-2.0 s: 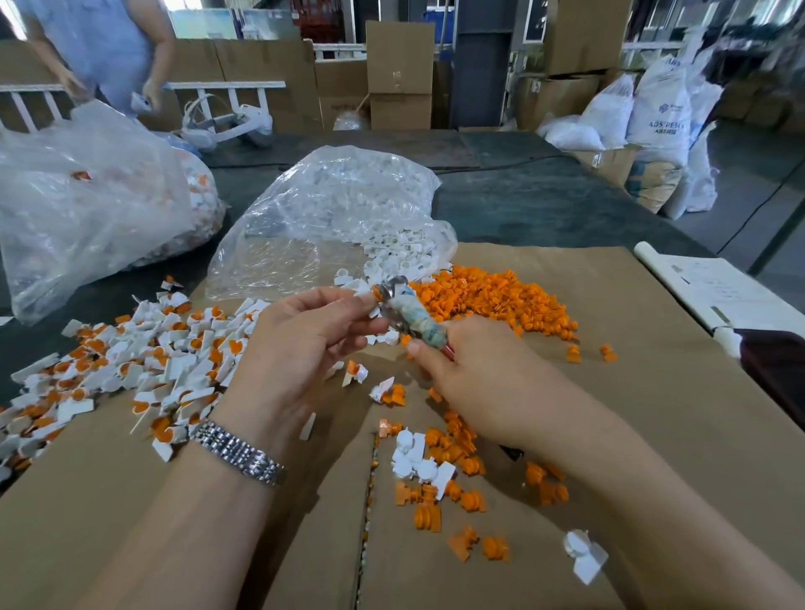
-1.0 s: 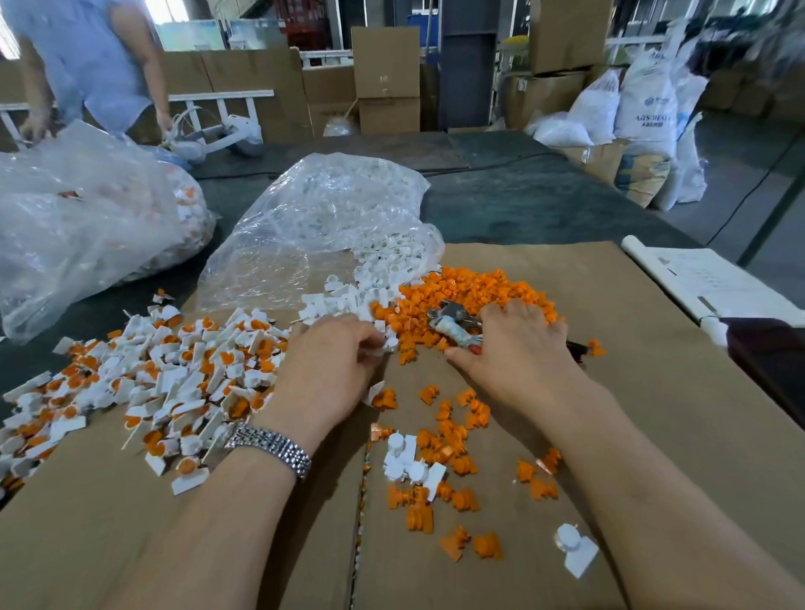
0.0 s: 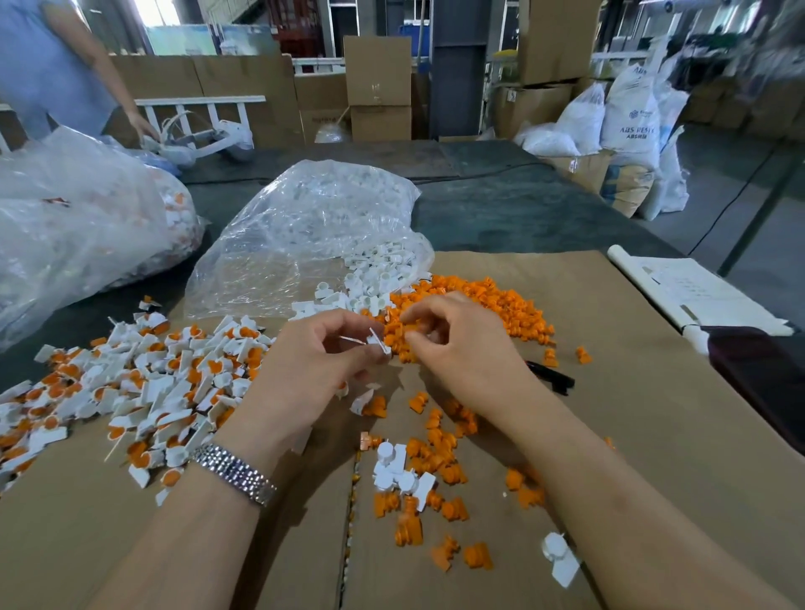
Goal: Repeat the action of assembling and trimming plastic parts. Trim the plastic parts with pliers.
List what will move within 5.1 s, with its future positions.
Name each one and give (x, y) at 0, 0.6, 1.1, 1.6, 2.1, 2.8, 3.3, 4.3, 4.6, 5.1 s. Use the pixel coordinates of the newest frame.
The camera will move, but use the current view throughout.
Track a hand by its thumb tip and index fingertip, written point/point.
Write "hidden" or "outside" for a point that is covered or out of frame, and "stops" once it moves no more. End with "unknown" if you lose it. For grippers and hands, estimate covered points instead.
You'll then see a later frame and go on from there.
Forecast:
pliers with cloth-wrapped handle: (533, 369) (533, 369) (533, 369) (533, 369) (533, 369) (533, 369) (533, 369) (436, 342) (425, 346) (406, 343)
white plastic tab part: (376, 342) (390, 336) (375, 319) (374, 322) (373, 323) (375, 336) (376, 339) (351, 311) (353, 314) (345, 307)
small orange plastic insert: (413, 328) (401, 321) (388, 313) (389, 317) (387, 319) (382, 334) (382, 335) (357, 304) (359, 309) (350, 303)
left hand: (380, 348)/(385, 331) (392, 345)/(396, 318) (376, 328)/(375, 296) (379, 330)/(381, 311) (374, 330)/(372, 320) (376, 337)/(371, 335) (378, 340)/(371, 339) (352, 303)/(354, 301) (353, 308)/(356, 309) (343, 304)/(343, 308)
right hand: (407, 329)/(399, 318) (398, 327)/(396, 322) (395, 325)/(386, 301) (392, 326)/(385, 303) (390, 329)/(383, 306) (381, 343)/(381, 324) (382, 347)/(379, 326) (414, 350)/(438, 389) (394, 355)/(421, 386) (368, 345)/(413, 379)

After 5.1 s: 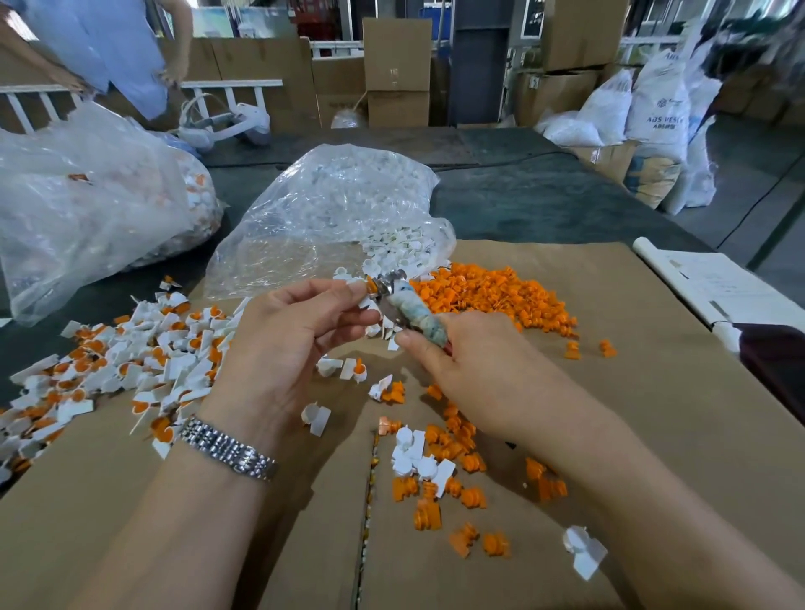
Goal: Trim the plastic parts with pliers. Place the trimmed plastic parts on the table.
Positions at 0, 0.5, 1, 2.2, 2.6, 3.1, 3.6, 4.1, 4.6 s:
pliers with cloth-wrapped handle: (430, 328) (488, 323) (473, 342) (514, 398) stops
white plastic tab part: hidden hidden (383, 348) (406, 330) (403, 332) (411, 313) (410, 308) (410, 306) (399, 294)
small orange plastic insert: hidden hidden hidden hidden hidden (419, 312) (420, 301) (423, 303) (415, 292)
left hand: (365, 288)/(365, 291) (297, 299)/(301, 295) (394, 346)/(398, 338) (424, 339)/(416, 303) (426, 343)/(426, 299) (401, 317)/(400, 293) (407, 321)/(403, 299) (411, 311)/(412, 294) (395, 309)/(407, 286)
right hand: (390, 330)/(434, 366) (464, 327)/(502, 319) (450, 351)/(491, 319) (435, 305)/(435, 306) (420, 324)/(418, 325) (427, 310)/(423, 312) (426, 296)/(426, 294) (422, 301)/(427, 300) (424, 305)/(418, 271)

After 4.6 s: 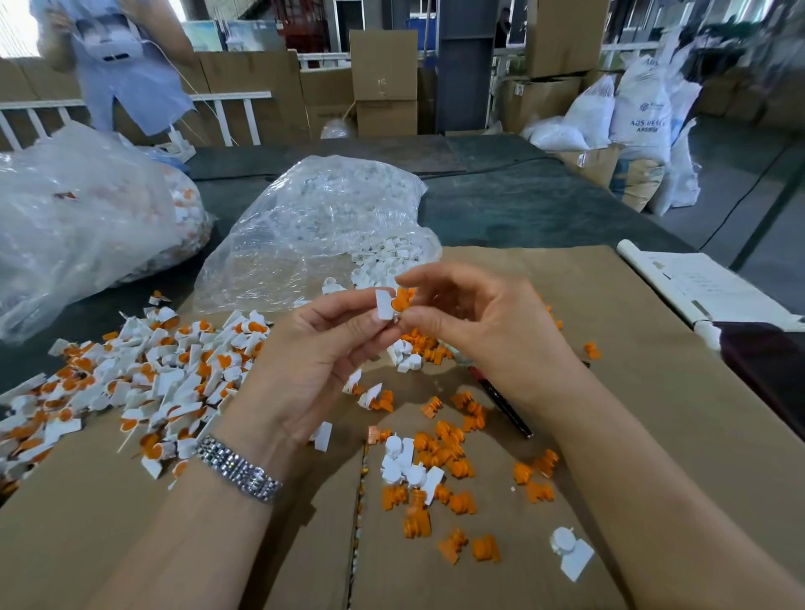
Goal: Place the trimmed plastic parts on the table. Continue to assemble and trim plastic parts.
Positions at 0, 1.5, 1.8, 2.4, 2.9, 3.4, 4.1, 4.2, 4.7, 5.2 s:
pliers with cloth-wrapped handle: (478, 376) (478, 376) (473, 357) (438, 339) (429, 343) (427, 338) (468, 348) stops
white plastic tab part: (384, 304) (379, 323) (372, 321) (361, 308) (365, 311) (364, 311) (358, 321) (343, 319) (378, 337) (391, 308)
small orange plastic insert: (400, 302) (386, 320) (381, 315) (367, 299) (371, 304) (371, 305) (369, 320) (354, 319) (388, 344) (397, 320)
left hand: (381, 319)/(392, 296) (382, 324)/(379, 318) (376, 320)/(373, 311) (364, 302)/(364, 299) (363, 305)/(363, 305) (359, 300)/(367, 304) (355, 301)/(356, 305) (338, 300)/(341, 305) (380, 319)/(388, 329) (393, 337)/(391, 317)
right hand: (409, 314)/(402, 281) (416, 322)/(431, 302) (455, 370)/(489, 339) (416, 349)/(428, 382) (395, 346)/(422, 381) (393, 333)/(402, 373) (441, 361)/(480, 330) (443, 359)/(480, 326) (398, 342)/(393, 337) (404, 326)/(407, 321)

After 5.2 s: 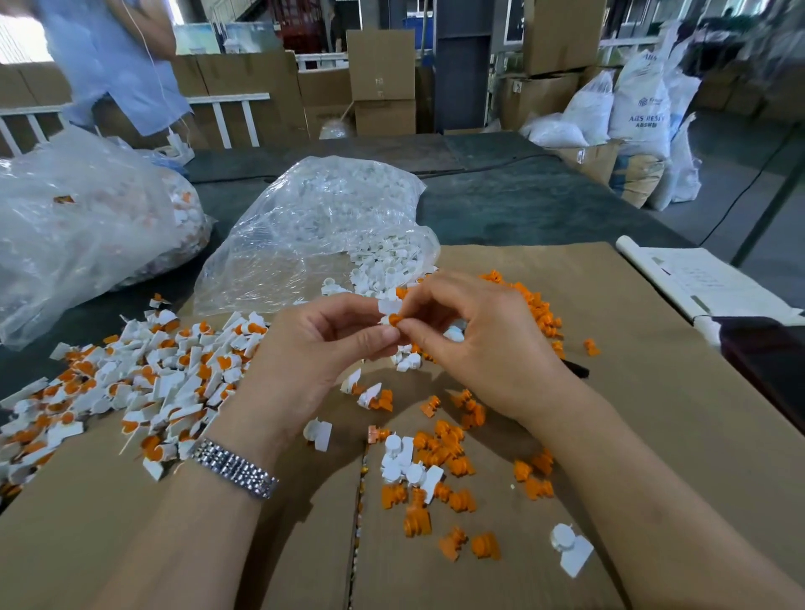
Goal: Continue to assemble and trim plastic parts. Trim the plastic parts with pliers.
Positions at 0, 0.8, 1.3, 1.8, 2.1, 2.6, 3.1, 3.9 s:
white plastic tab part: (389, 308) (371, 320) hidden hidden hidden hidden hidden hidden
white plastic tab part: hidden hidden hidden (394, 348) (396, 330) (399, 313) (397, 322) (389, 312)
left hand: (391, 337)/(389, 316) (382, 328)/(369, 320) (378, 337)/(389, 312) (393, 346)/(405, 328) (389, 333)/(392, 326) (393, 322)/(399, 311) (408, 336)/(407, 306) (391, 323)/(401, 293)
right hand: (402, 325)/(405, 320) (448, 283)/(434, 272) (454, 394)/(447, 384) (439, 342)/(435, 340) (432, 311)/(434, 313) (412, 309)/(412, 309) (408, 316)/(408, 316) (413, 319)/(406, 295)

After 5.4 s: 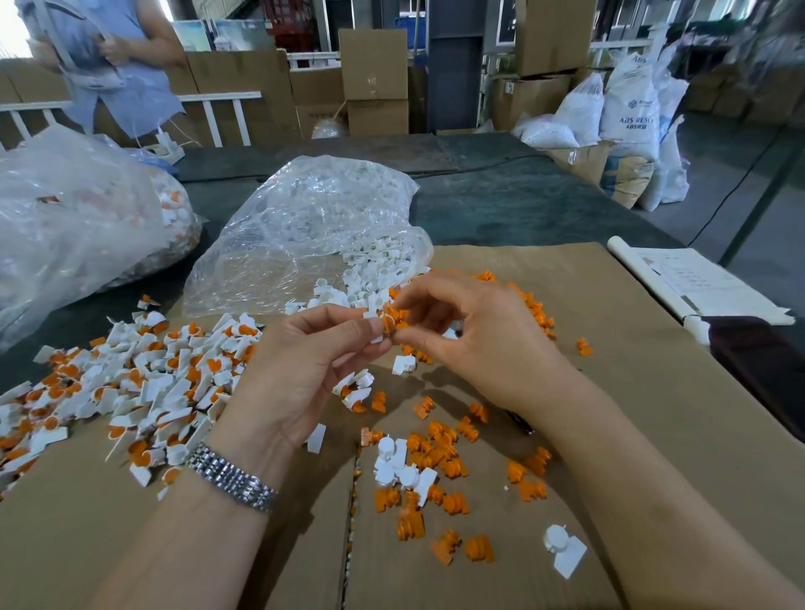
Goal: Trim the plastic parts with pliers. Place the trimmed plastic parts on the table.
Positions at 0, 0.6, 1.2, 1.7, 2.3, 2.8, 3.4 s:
pliers with cloth-wrapped handle: (458, 342) (465, 335) (436, 337) (433, 342) (422, 341) (418, 343) (450, 358)
white plastic tab part: (376, 328) (360, 314) (355, 306) (360, 315) (360, 316) (353, 315) (377, 317)
small orange plastic insert: (387, 323) (366, 306) (361, 297) (366, 306) (365, 306) (358, 307) (387, 312)
left hand: (383, 332)/(375, 326) (362, 311)/(354, 304) (357, 303)/(354, 300) (360, 309)/(357, 305) (360, 314)/(361, 314) (352, 311)/(354, 309) (367, 303)/(372, 305)
right hand: (394, 334)/(397, 309) (453, 348)/(480, 342) (407, 348)/(427, 385) (403, 355)/(440, 389) (385, 352)/(421, 381) (370, 345)/(416, 386) (418, 366)/(455, 332)

